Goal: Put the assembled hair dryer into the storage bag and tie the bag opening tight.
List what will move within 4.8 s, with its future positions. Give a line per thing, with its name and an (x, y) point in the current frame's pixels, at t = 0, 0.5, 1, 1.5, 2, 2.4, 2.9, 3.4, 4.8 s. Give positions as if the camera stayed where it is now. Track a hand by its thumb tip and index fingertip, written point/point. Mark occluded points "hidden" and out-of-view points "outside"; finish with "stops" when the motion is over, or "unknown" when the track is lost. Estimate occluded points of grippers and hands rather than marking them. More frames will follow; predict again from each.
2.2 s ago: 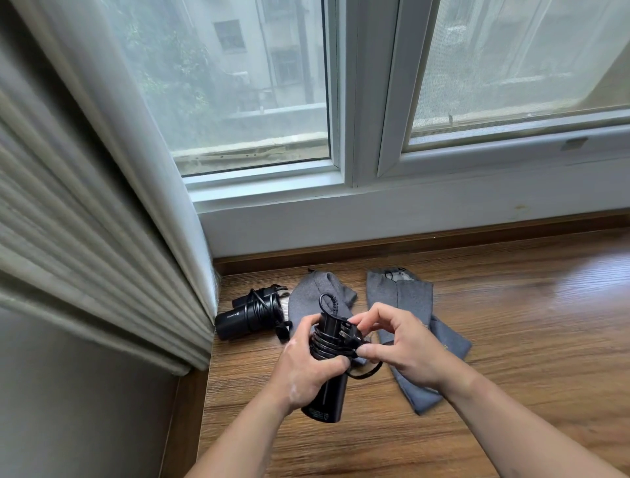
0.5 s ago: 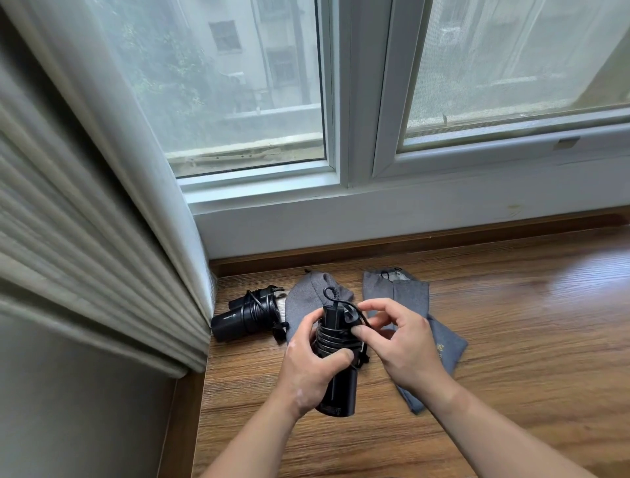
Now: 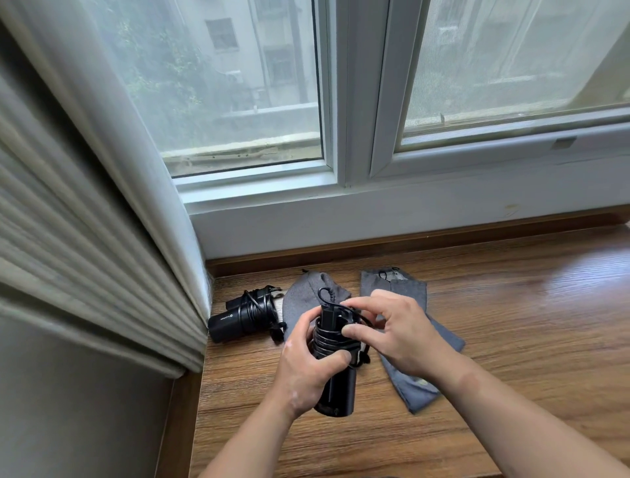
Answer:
black folded hair dryer: (336, 362) (343, 362) (352, 366) (352, 376) (306, 404) (305, 412) (302, 401) (319, 389) (326, 397)
gray drawstring storage bag: (413, 301) (413, 301) (413, 301) (413, 301) (413, 301) (413, 301) (413, 301) (393, 341) (455, 363)
left hand: (348, 359)/(331, 315) (354, 371)/(339, 312) (356, 387)/(353, 322) (356, 395)/(350, 339) (311, 381)/(308, 364) (302, 454)/(285, 389) (297, 435)/(284, 383) (314, 421)/(300, 371) (320, 441)/(303, 375)
right hand: (343, 325)/(338, 304) (368, 319)/(359, 289) (371, 300)/(373, 314) (348, 309)/(352, 334) (316, 397)/(316, 371) (305, 394)/(311, 403) (356, 386)/(365, 386) (399, 410)/(407, 394) (395, 386)/(416, 375)

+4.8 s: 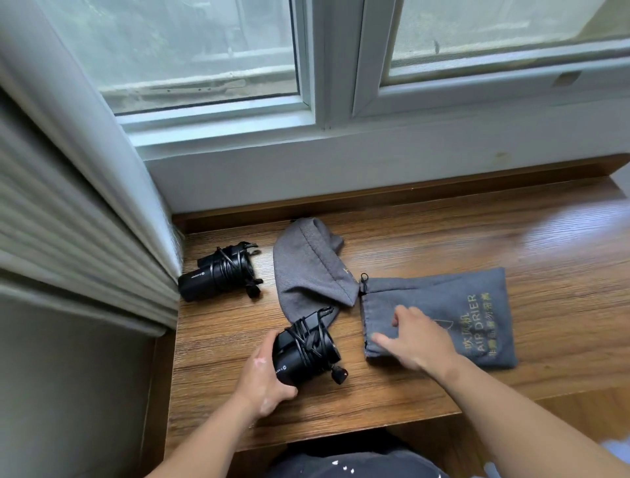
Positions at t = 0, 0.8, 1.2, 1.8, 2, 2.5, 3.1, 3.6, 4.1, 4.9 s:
black folded hair dryer: (304, 351) (329, 334) (347, 344) (344, 364) (341, 362) (341, 364) (336, 366) (335, 373) (346, 378) hidden
gray drawstring storage bag: (443, 315) (437, 321) (446, 328) (445, 339) (445, 338) (446, 339) (415, 326) (394, 320) (389, 314) (391, 272)
left hand: (298, 392)/(280, 331) (334, 374)/(303, 321) (350, 388)/(318, 328) (336, 404)/(313, 336) (334, 404)/(312, 336) (331, 402)/(313, 330) (337, 394)/(312, 328) (347, 396)/(320, 326) (344, 385)/(337, 310) (346, 333)/(344, 325)
right hand: (373, 338)/(394, 327) (391, 351)/(398, 360) (386, 328)/(387, 327) (383, 332)/(388, 344) (388, 320)/(391, 331) (393, 311)/(397, 328) (346, 340)/(349, 340) (340, 373)/(343, 360) (351, 401)/(382, 357) (416, 340)/(413, 339)

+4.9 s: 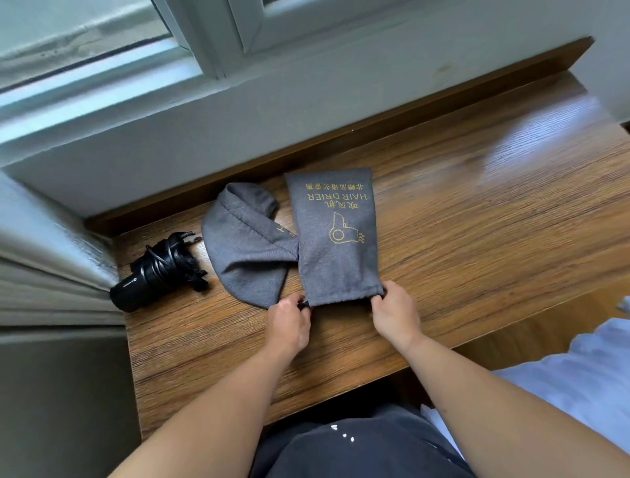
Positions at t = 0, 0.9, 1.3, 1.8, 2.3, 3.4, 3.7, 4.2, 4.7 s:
gray drawstring storage bag: (337, 235) (335, 241) (336, 241) (336, 241) (334, 239) (331, 234) (322, 248) (317, 261) (308, 264)
left hand: (304, 306)/(303, 298) (291, 323)/(287, 341) (286, 317)/(280, 341) (264, 322)/(268, 328) (256, 320)/(251, 309) (292, 264)/(287, 275) (247, 228)/(245, 249) (257, 292)/(251, 296) (269, 225)/(286, 219)
right hand: (378, 298)/(376, 296) (396, 295)/(390, 296) (396, 315)/(389, 316) (413, 311)/(413, 321) (427, 306)/(432, 287) (358, 268)/(373, 276) (380, 221)/(395, 237) (363, 221)/(370, 220) (300, 237)/(324, 227)

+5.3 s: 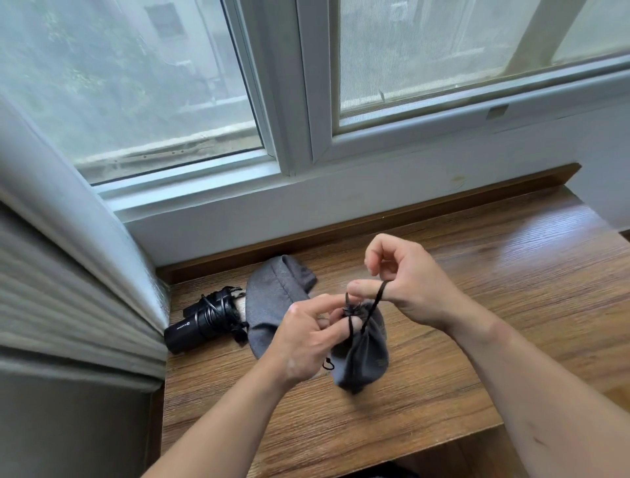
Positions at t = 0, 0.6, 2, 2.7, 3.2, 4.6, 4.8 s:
gray drawstring storage bag: (359, 349) (345, 327) (347, 374) (337, 365) (334, 365) (333, 349) (329, 348)
left hand: (356, 319)/(369, 299) (323, 298)/(330, 281) (352, 322)/(366, 298) (340, 326)/(344, 300) (358, 318)/(352, 293) (308, 307)/(299, 324) (294, 309)/(291, 328)
right hand: (346, 288)/(374, 273) (413, 296)/(411, 304) (337, 327)/(351, 313) (359, 335)/(373, 330) (388, 362)/(402, 371) (345, 323)/(347, 328) (364, 315)/(376, 338)

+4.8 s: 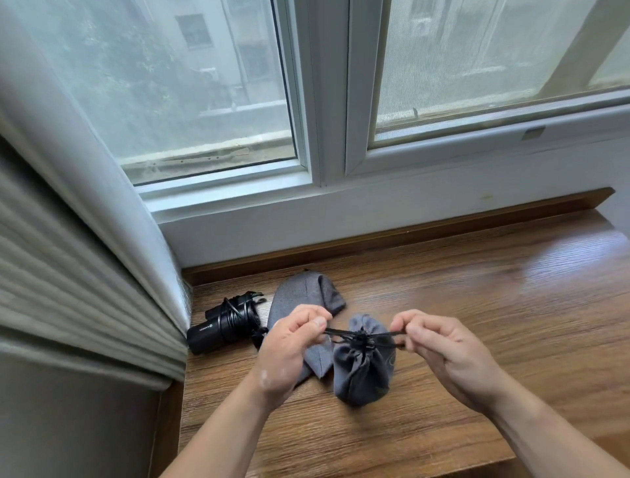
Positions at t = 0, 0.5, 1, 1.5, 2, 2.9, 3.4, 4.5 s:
gray drawstring storage bag: (363, 363) (362, 357) (364, 361) (365, 366) (366, 373) (366, 361) (359, 358) (206, 439)
left hand: (328, 321)/(323, 339) (299, 302)/(275, 327) (335, 387)/(333, 382) (357, 328)/(363, 315) (364, 337)/(374, 323) (336, 338)/(326, 354) (367, 389)/(337, 337) (208, 376)/(222, 376)
right hand: (402, 332)/(410, 356) (413, 320)/(444, 348) (407, 326)/(416, 330) (353, 345)/(374, 340) (365, 334)/(374, 338) (392, 331)/(391, 348) (358, 326)/(355, 339) (231, 390)/(223, 395)

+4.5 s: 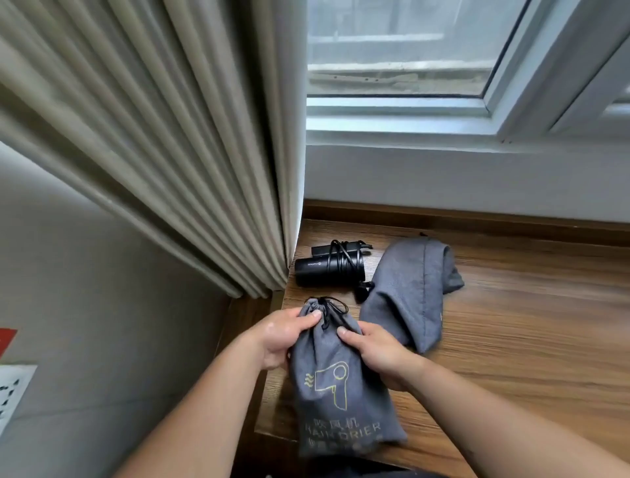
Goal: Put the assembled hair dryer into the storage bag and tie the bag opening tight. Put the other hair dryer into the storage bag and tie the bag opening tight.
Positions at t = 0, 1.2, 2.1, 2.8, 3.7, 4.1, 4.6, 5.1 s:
gray drawstring storage bag: (340, 382) (307, 337) (344, 344) stops
black folded hair dryer: (334, 266) (334, 266) (383, 277) (413, 307) (413, 328) (417, 344) (472, 374) (479, 385)
gray drawstring storage bag: (411, 290) (411, 290) (518, 354) (549, 377) (589, 403) (586, 399) (621, 407) (622, 410)
left hand: (321, 314)/(331, 318) (314, 312)/(279, 288) (385, 294)/(387, 260) (403, 341)/(404, 289) (408, 369)/(387, 299) (415, 389)/(392, 311) (462, 414)/(449, 337) (460, 424)/(466, 351)
right hand: (339, 335)/(329, 336) (351, 323)/(361, 304) (492, 386)/(509, 393) (566, 354)/(560, 347) (492, 381)/(508, 379) (478, 394)/(497, 406) (531, 374)/(535, 391) (533, 355)/(543, 372)

